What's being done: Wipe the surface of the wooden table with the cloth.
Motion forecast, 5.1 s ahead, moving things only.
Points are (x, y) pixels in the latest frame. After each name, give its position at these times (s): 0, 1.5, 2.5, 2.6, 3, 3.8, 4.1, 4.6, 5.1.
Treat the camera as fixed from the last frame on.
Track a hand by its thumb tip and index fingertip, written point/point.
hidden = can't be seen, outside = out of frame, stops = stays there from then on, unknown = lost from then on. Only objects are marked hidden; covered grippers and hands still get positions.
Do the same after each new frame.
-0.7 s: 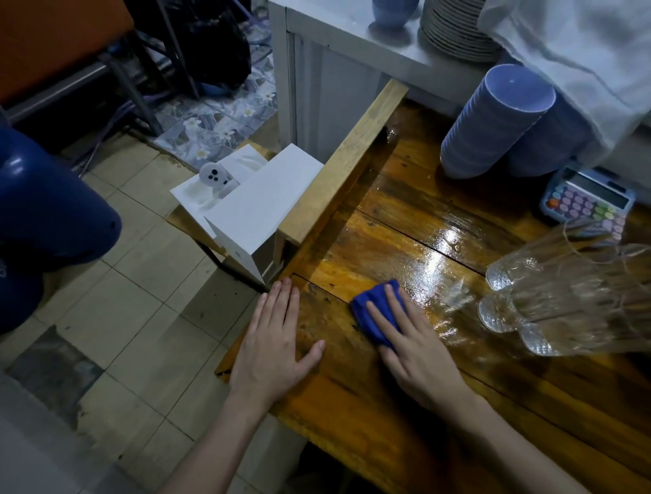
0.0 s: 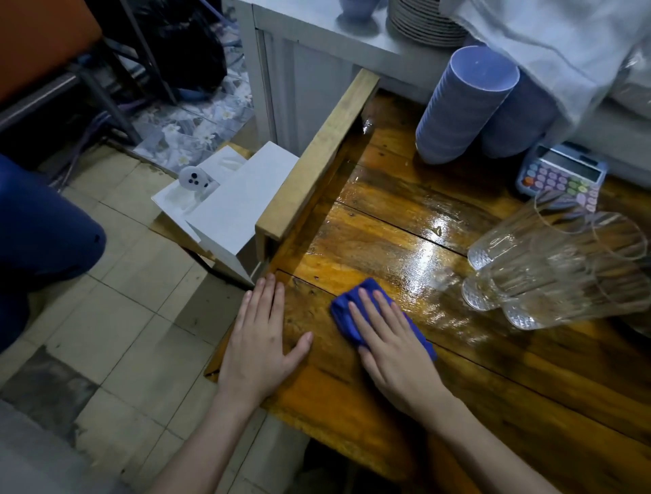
blue cloth: (376, 318) (428, 319) (422, 235) (399, 239) (410, 278) (353, 274) (383, 249) (359, 274) (345, 274)
left hand: (312, 329)/(280, 282) (363, 347)/(354, 305) (323, 324)/(300, 287) (323, 324)/(299, 287) (323, 323)/(300, 286) (322, 323)/(294, 282) (321, 321)/(292, 280) (318, 332)/(290, 285) (317, 332)/(290, 284)
right hand: (361, 343)/(356, 301) (404, 334)/(411, 296) (393, 233)/(407, 208) (373, 246)/(381, 215) (388, 289)/(394, 255) (332, 294)/(328, 258) (357, 257)/(359, 224) (341, 293)/(334, 259) (316, 293)/(307, 259)

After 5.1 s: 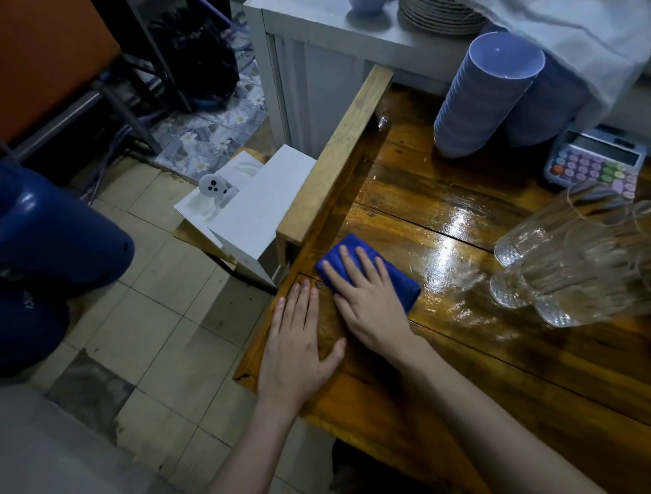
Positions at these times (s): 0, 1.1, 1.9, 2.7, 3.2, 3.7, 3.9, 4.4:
blue cloth: (367, 275) (502, 396) (575, 418) (504, 425) (595, 395) outside (531, 388) (448, 315)
left hand: (342, 334)/(313, 288) (427, 358)/(419, 314) (431, 359)/(422, 314) (430, 358)/(422, 313) (430, 358)/(422, 312) (429, 357)/(422, 314) (413, 350)/(412, 315) (349, 343)/(342, 302)
right hand: (338, 296)/(328, 262) (485, 414)/(495, 365) (542, 427)/(553, 381) (483, 440)/(487, 391) (550, 394)/(564, 357) (639, 436)/(650, 396) (508, 403)/(505, 358) (415, 322)/(424, 284)

